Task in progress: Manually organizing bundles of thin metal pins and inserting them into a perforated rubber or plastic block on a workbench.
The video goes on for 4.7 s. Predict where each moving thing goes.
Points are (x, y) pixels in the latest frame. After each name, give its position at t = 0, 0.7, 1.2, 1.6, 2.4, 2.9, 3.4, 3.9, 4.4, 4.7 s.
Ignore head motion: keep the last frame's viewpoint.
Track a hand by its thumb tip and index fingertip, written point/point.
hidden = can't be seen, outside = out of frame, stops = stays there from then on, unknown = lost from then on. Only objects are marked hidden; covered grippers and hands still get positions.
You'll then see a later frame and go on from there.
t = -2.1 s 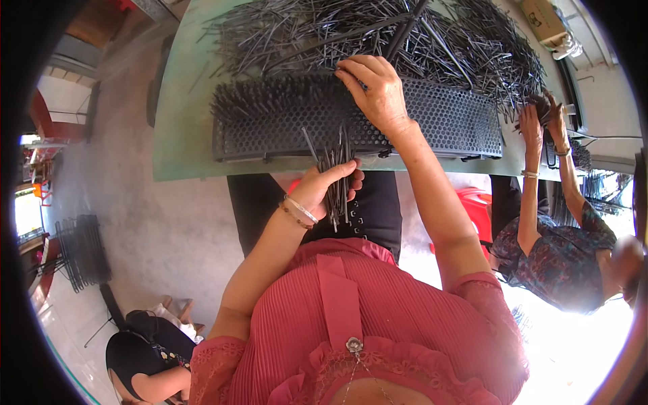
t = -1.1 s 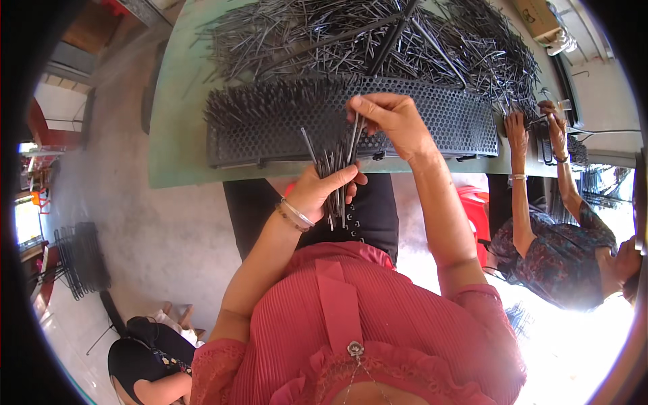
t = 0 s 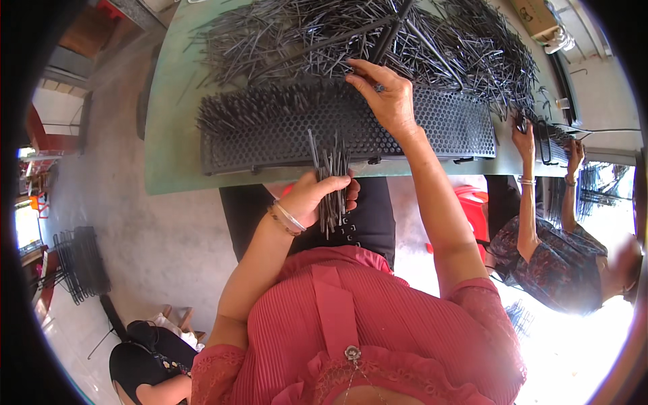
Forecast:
right hand: (352, 79)/(354, 64) (327, 132)/(326, 123) (364, 63)/(365, 59) (340, 77)/(344, 71) (335, 120)/(332, 119) (367, 71)/(367, 60) (353, 96)/(358, 90) (355, 86)/(359, 72) (329, 82)/(332, 62) (325, 82)/(329, 65)

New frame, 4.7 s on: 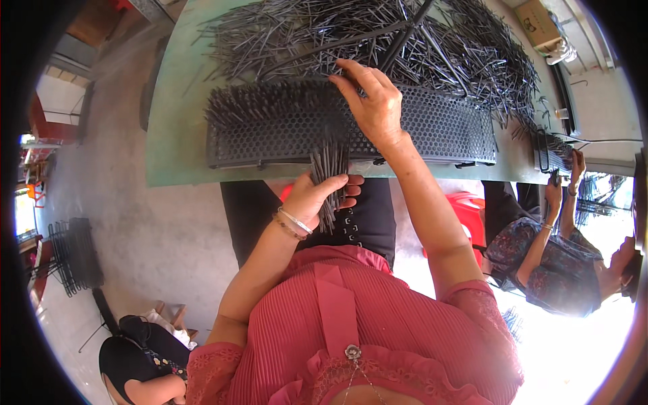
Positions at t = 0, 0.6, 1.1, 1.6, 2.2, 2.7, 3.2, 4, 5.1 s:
bundle of thin metal pins: (328, 184) (328, 185) (325, 180) (326, 181) (327, 181) (327, 177) (325, 183) (324, 184) (282, 186)
left hand: (344, 176)/(350, 169) (343, 177)/(348, 170) (342, 168)/(348, 161) (341, 172)/(345, 164) (340, 170)/(346, 166) (339, 168)/(347, 160) (337, 169)/(344, 166) (337, 175)/(344, 173) (291, 180)/(302, 178)
right hand: (337, 81)/(342, 64) (337, 87)/(342, 76) (355, 123)/(353, 127) (364, 78)/(365, 70) (350, 93)/(352, 83) (342, 122)/(342, 132) (355, 74)/(354, 68) (336, 93)/(335, 81) (295, 94)/(296, 80)

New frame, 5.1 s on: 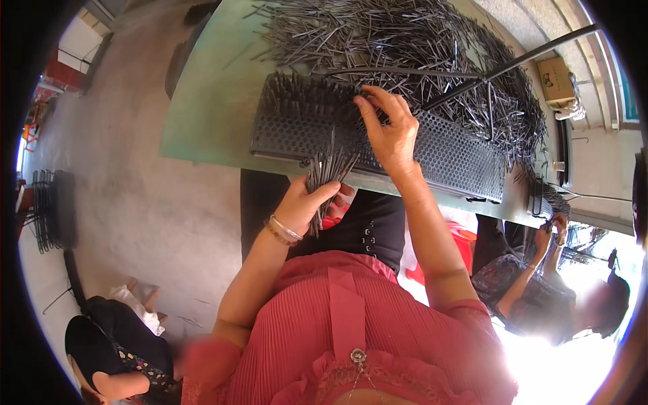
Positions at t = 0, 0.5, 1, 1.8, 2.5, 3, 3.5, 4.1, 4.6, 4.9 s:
bundle of thin metal pins: (323, 187) (320, 177) (326, 188) (322, 189) (191, 121) (201, 116) (253, 175) (286, 182) stops
left hand: (335, 184)/(343, 184) (332, 175)/(342, 171) (337, 179)/(345, 176) (336, 182)/(344, 181) (212, 115)/(215, 107) (213, 111)/(218, 111) (261, 168)/(273, 161) (295, 177)/(304, 173) stops
right hand: (362, 102)/(368, 90) (350, 139)/(353, 138) (379, 96)/(382, 90) (360, 113)/(364, 106) (290, 86)/(292, 75) (269, 102)/(270, 94) (262, 145)/(263, 145) (314, 90)/(316, 80) (306, 98)/(307, 85) (300, 113)/(296, 103)

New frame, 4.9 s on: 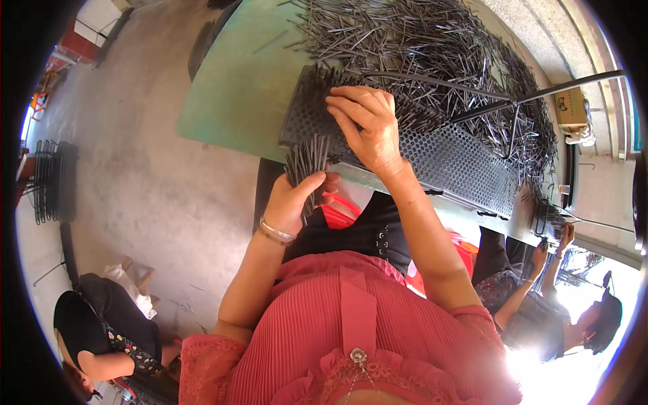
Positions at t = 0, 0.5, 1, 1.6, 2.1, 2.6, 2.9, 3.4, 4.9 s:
bundle of thin metal pins: (308, 174) (325, 174) (315, 178) (318, 177) (320, 181) (318, 180) (321, 182) (323, 181) (295, 174)
left hand: (320, 174)/(326, 168) (340, 176)/(347, 170) (332, 171)/(338, 164) (334, 177)/(340, 171) (335, 179)/(341, 172) (334, 179)/(339, 172) (336, 180)/(341, 173) (338, 181)/(343, 174) (305, 160)/(316, 162)
right hand: (336, 110)/(334, 100) (347, 149)/(346, 145) (381, 105)/(381, 97) (363, 97)/(368, 87) (364, 99)/(367, 89) (362, 101)/(371, 91) (358, 109)/(365, 97) (353, 114)/(354, 101) (336, 85)/(337, 63)

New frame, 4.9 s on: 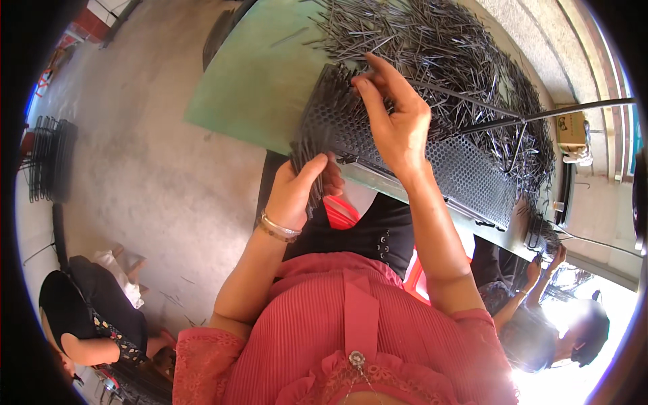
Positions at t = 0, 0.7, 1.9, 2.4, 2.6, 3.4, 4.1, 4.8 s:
bundle of thin metal pins: (309, 169) (315, 171) (341, 191) (352, 180) (347, 180) (346, 182) (363, 182) (351, 185)
left hand: (321, 157)/(330, 159) (329, 163)/(337, 159) (355, 190)/(360, 184) (370, 171)/(371, 168) (361, 172)/(364, 172) (361, 179)/(365, 174) (381, 177)/(383, 176) (361, 178)/(369, 176)
right hand: (362, 85)/(365, 63) (337, 85)/(335, 70) (362, 168)/(357, 160) (407, 120)/(407, 110) (397, 107)/(399, 97) (381, 123)/(383, 107) (430, 144)/(424, 142) (381, 97)/(388, 90)

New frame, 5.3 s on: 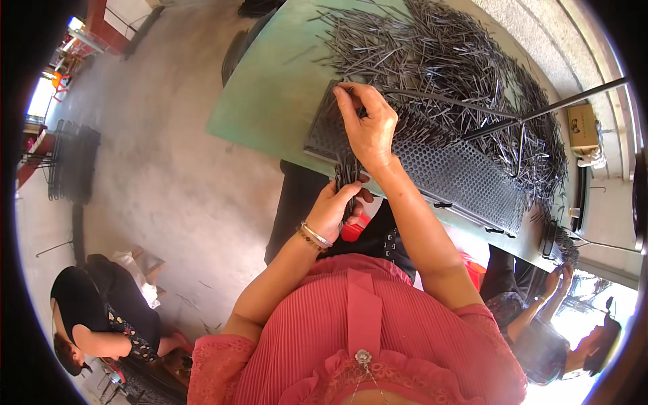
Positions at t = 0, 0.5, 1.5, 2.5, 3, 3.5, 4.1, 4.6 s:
bundle of thin metal pins: (346, 183) (345, 182) (332, 181) (319, 181) (326, 181) (326, 180) (330, 182) (337, 184)
left hand: (357, 184)/(365, 181) (356, 184)/(363, 185) (342, 175)/(352, 174) (330, 168)/(338, 167) (338, 176)/(340, 174) (338, 177)/(340, 174) (340, 174)/(349, 172) (344, 174)/(362, 171)
right hand: (339, 94)/(346, 87) (331, 102)/(334, 93) (338, 114)/(342, 109) (370, 123)/(368, 116) (347, 107)/(351, 94) (342, 117)/(340, 102) (342, 118)/(344, 108) (349, 157)/(350, 154)

